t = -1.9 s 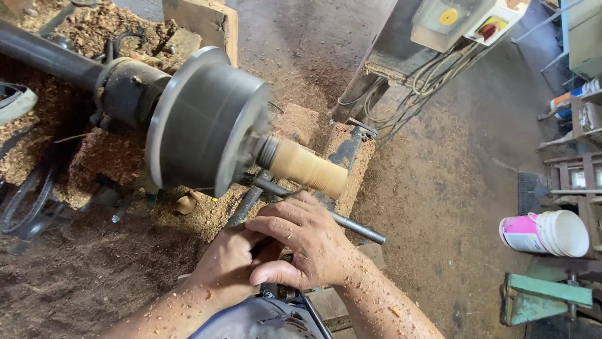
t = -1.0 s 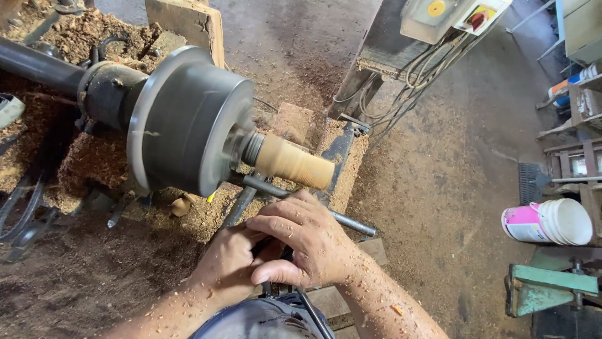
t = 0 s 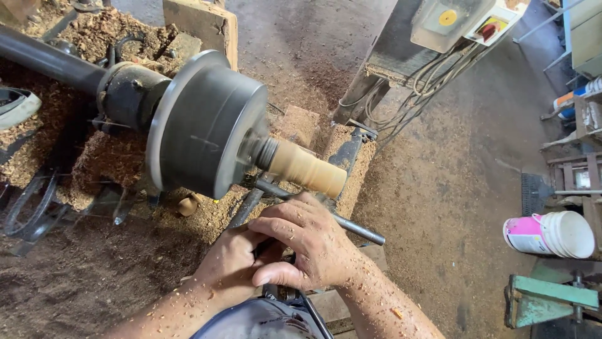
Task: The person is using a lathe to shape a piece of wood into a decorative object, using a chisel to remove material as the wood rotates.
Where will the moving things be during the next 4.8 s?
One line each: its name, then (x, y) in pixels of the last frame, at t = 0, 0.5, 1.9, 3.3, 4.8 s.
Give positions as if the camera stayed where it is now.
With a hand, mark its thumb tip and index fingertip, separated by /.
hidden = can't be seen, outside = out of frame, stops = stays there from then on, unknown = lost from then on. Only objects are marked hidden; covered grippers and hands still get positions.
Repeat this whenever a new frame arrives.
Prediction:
wood-handled turning chisel: (282, 245) (268, 241) (288, 246) (216, 297) (312, 271)
left hand: (278, 251)/(275, 246) (276, 260)/(263, 251) (290, 254)/(277, 247) (193, 323)/(214, 284) outside/(359, 300)
right hand: (258, 283)/(248, 228) (240, 281)/(232, 227) (268, 283)/(257, 226) outside (313, 303)/(309, 280)

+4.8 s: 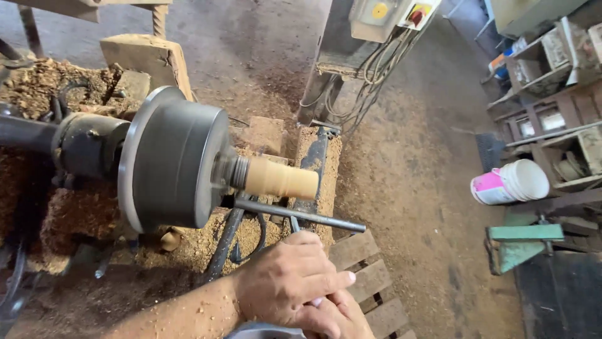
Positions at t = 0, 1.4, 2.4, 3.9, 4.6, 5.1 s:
wood-handled turning chisel: (307, 268) (304, 248) (314, 250) (325, 255) (328, 257) (329, 260)
left hand: (335, 337)/(353, 282) (321, 273)/(328, 242) (333, 280)/(328, 251) (354, 279)/(335, 258) (359, 283)/(340, 259) (361, 285)/(341, 260)
right hand: (315, 298)/(307, 278) (303, 274)/(296, 255) (310, 274)/(302, 256) (317, 280)/(311, 261) (317, 284)/(313, 259) (315, 280)/(313, 265)

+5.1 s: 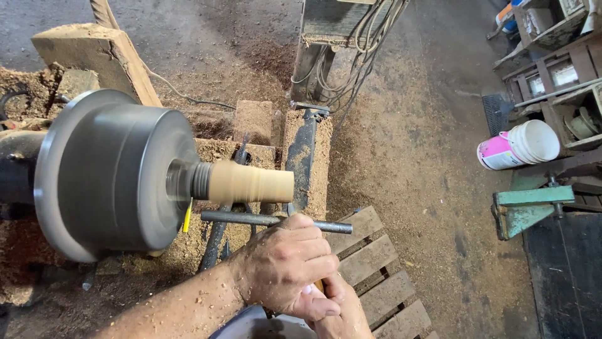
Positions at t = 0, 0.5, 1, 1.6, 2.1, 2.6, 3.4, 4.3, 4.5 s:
wood-handled turning chisel: (311, 266) (296, 266) (277, 263) (280, 262) (277, 261) (279, 262) (284, 261) (277, 259) (276, 260)
left hand: (338, 310)/(320, 274) (311, 325)/(303, 278) (274, 311)/(284, 269) (272, 310)/(274, 271) (263, 316)/(277, 268) (270, 309)/(279, 268) (277, 308)/(283, 271) (261, 307)/(276, 263) (264, 303)/(275, 266)
right hand: (301, 285)/(301, 266) (295, 283)/(293, 266) (284, 282)/(282, 258) (287, 280)/(287, 255) (284, 280)/(285, 258) (283, 278)/(286, 253) (289, 282)/(292, 262) (282, 274)/(285, 253) (282, 279)/(286, 255)

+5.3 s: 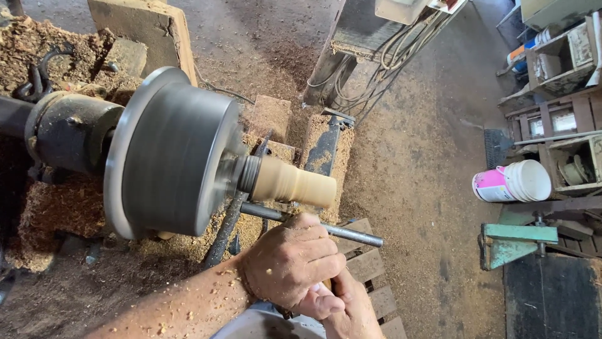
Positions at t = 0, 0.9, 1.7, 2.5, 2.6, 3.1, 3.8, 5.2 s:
wood-handled turning chisel: (319, 265) (331, 269) (339, 273) (315, 268) (314, 267) (314, 263) stops
left hand: (339, 304)/(326, 271) (363, 308)/(343, 278) (380, 311)/(354, 282) (332, 320)/(323, 275) (329, 318)/(324, 272) (331, 309)/(326, 268) (333, 303)/(322, 270) (330, 292)/(320, 269)
right hand: (312, 279)/(310, 256) (328, 286)/(320, 268) (332, 288)/(327, 271) (313, 281)/(310, 262) (312, 279)/(310, 258) (313, 281)/(310, 265) (319, 280)/(313, 269) (312, 277)/(309, 257)

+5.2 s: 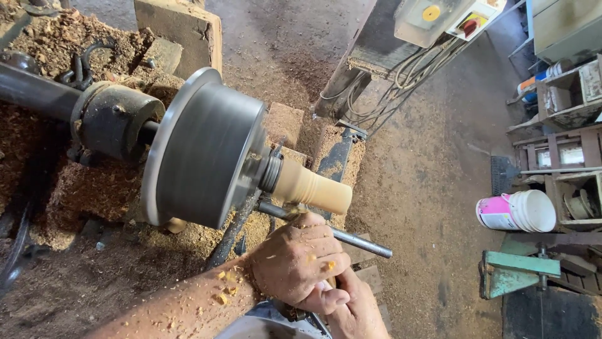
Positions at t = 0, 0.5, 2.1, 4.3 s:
wood-handled turning chisel: (324, 266) (326, 266) (284, 334) (327, 323)
curved dark metal calipers: (268, 231) (268, 231) (268, 231) (214, 261)
left hand: (347, 292)/(335, 271) (353, 292)/(336, 270) (192, 265)/(190, 233) (198, 321)/(214, 303)
right hand: (321, 281)/(317, 261) (325, 283)/(319, 262) (283, 331)/(280, 327) outside/(338, 333)

